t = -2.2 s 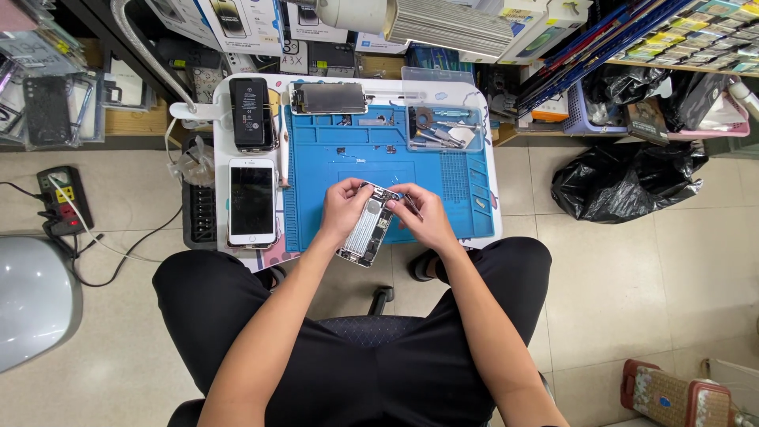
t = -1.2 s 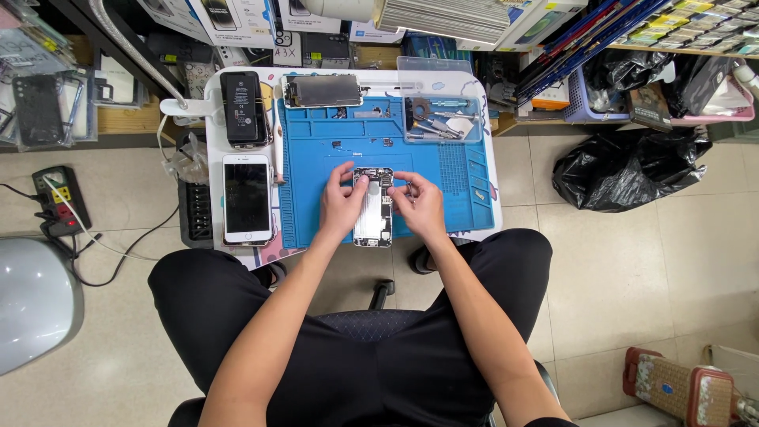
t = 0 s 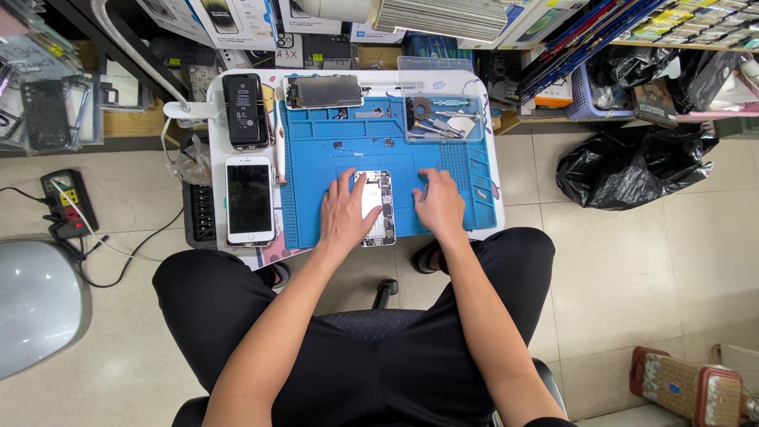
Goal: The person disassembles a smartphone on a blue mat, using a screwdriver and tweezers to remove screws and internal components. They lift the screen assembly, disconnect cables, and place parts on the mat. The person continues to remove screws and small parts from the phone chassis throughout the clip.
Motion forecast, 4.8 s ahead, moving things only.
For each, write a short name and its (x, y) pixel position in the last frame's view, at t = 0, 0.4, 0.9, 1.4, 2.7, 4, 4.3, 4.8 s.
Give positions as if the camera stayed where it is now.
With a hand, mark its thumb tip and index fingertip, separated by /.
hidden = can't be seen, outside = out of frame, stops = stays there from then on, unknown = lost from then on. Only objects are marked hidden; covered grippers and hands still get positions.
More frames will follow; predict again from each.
metal tweezers: (426, 185) (446, 164) (422, 172) stops
dark precision screwdriver with silver cap: hidden hidden hidden (435, 121) (430, 163) (391, 163) (384, 168) (384, 162)
left hand: (379, 208)/(364, 177) (379, 209)/(364, 178) (377, 217)/(366, 179) (384, 245)/(386, 193) (380, 218)/(374, 185) stops
right hand: (416, 192)/(422, 176) (420, 197)/(434, 170) (430, 158)/(429, 135) (438, 130)/(437, 120) (423, 163)/(420, 160) (378, 169)/(382, 173) (374, 172)/(378, 170) (382, 170)/(390, 134)

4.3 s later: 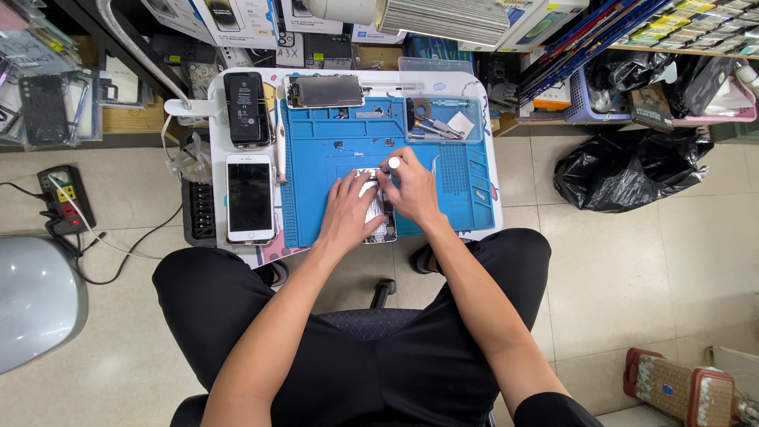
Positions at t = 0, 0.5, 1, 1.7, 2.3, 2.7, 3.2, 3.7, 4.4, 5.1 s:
dark precision screwdriver with silver cap: (388, 168) (388, 162) (385, 163) (386, 164) (386, 163) (386, 163) (382, 165) (382, 165) (387, 159) (402, 160)
left hand: (384, 220)/(375, 190) (385, 220)/(377, 190) (384, 220)/(377, 190) (384, 219)/(377, 189) (383, 219)/(376, 190) (383, 219)/(375, 191) (382, 219)/(377, 190) (384, 219)/(377, 191) (383, 219)/(376, 189) (373, 189)/(371, 179)
right hand: (378, 172)/(382, 170) (385, 170)/(395, 134) (385, 172)/(382, 143) (385, 157)/(386, 142) (385, 159)/(378, 141) (385, 160)/(378, 141) (379, 165)/(373, 148) (383, 162)/(375, 147) (389, 159)/(387, 138) (414, 147)/(428, 123)

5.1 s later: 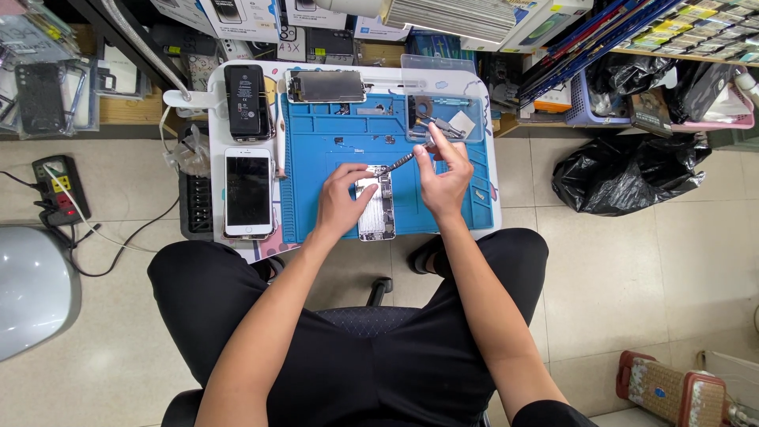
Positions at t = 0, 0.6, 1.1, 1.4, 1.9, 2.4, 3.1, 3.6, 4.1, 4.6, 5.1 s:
metal tweezers: (440, 172) (440, 172) (440, 172) (440, 172) (440, 172) (440, 172) (451, 174) (445, 170) (463, 174) (469, 165) (457, 168)
dark precision screwdriver with silver cap: (404, 159) (404, 160) (447, 142) (474, 110) (457, 124) hidden hidden hidden hidden hidden hidden
left hand: (374, 188)/(373, 178) (373, 184)/(376, 180) (375, 189)/(377, 186) (375, 190)/(376, 188) (378, 189)/(381, 188) (382, 195)/(384, 193) (384, 196)/(384, 194) (380, 191)/(383, 189) (380, 190)/(383, 188) (382, 189)/(385, 185) (383, 187)/(386, 183)
right hand: (417, 146)/(431, 123) (413, 148)/(428, 125) (468, 125)/(470, 116) (491, 106)/(496, 102) (464, 122)/(479, 116) (437, 174)/(439, 165) (428, 191)/(434, 175) (428, 187)/(433, 188) (428, 184)/(426, 176) (415, 176)/(415, 167) (408, 179)/(403, 179)

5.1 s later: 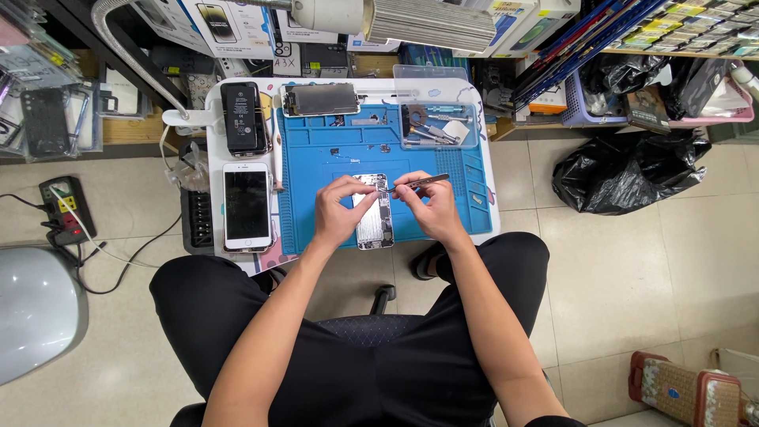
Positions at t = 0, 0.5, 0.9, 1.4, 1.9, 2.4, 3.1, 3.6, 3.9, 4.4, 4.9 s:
metal tweezers: (421, 181) (416, 184) (414, 183) (414, 184) (412, 183) (411, 183) (410, 169) (399, 164) (395, 160) (395, 160) (404, 187)
left hand: (375, 194)/(377, 190) (375, 195)/(377, 192) (375, 194)/(377, 191) (374, 195)/(375, 192) (374, 196)/(377, 194) (375, 197)/(377, 196) (366, 202)/(361, 187) (368, 211)/(358, 187) stops
right hand: (398, 186)/(393, 186) (393, 189)/(389, 188) (393, 189)/(389, 189) (391, 190)/(386, 191) (391, 190)/(386, 193) (392, 191)/(388, 192) (394, 168)/(389, 165) (385, 164)/(380, 158) (381, 163)/(378, 158) (380, 161)/(377, 155) (396, 182)/(394, 183)

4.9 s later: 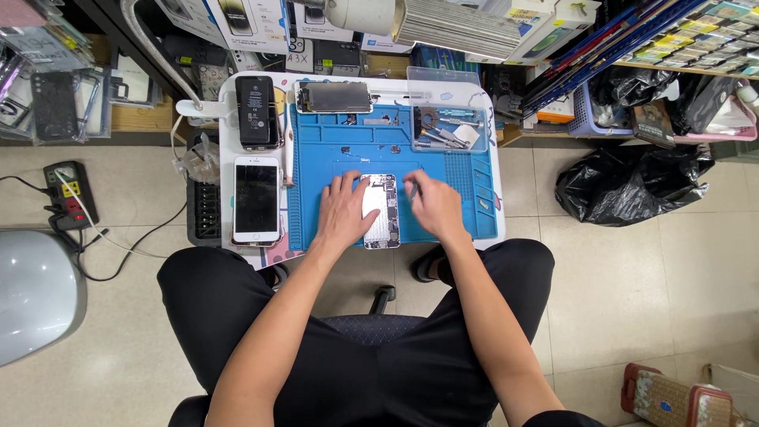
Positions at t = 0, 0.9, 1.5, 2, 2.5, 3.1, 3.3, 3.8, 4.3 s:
metal tweezers: (416, 189) (406, 181) (415, 171) (444, 183) (439, 191) stops
dark precision screwdriver with silver cap: hidden hidden hidden hidden hidden hidden (443, 133) (445, 133) (447, 155)
left hand: (376, 211)/(367, 181) (374, 211)/(365, 170) (368, 202)/(369, 190) (363, 193)/(359, 186) stops
right hand: (409, 183)/(406, 183) (389, 205)/(398, 192) (390, 211)/(403, 186) (439, 203)/(438, 201) (476, 161)/(478, 160) (465, 140)/(464, 133) (457, 139)/(458, 135) (459, 138)/(461, 140) (451, 150)/(452, 153)

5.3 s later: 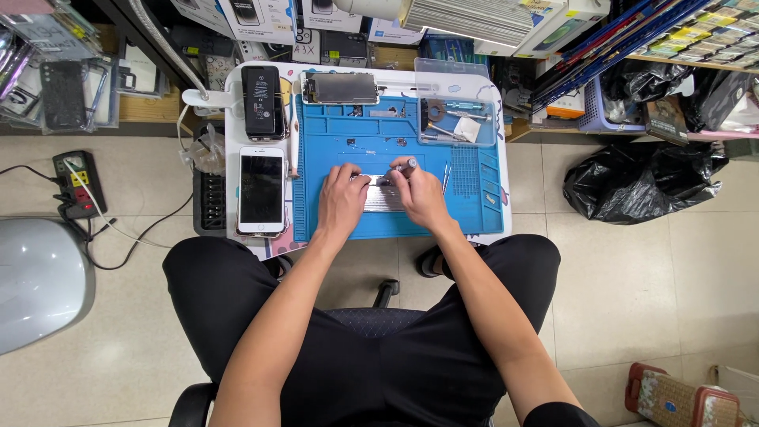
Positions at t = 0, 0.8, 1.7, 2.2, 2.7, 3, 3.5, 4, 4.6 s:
dark precision screwdriver with silver cap: (400, 170) (392, 173) (386, 168) stops
right hand: (394, 173)/(393, 165) (386, 174)/(385, 166) (381, 171)/(390, 148) (384, 171)/(378, 145) (386, 168)/(374, 153) (383, 170)/(369, 151) (384, 166)/(377, 147) (384, 169)/(373, 159) (382, 164)/(381, 155)

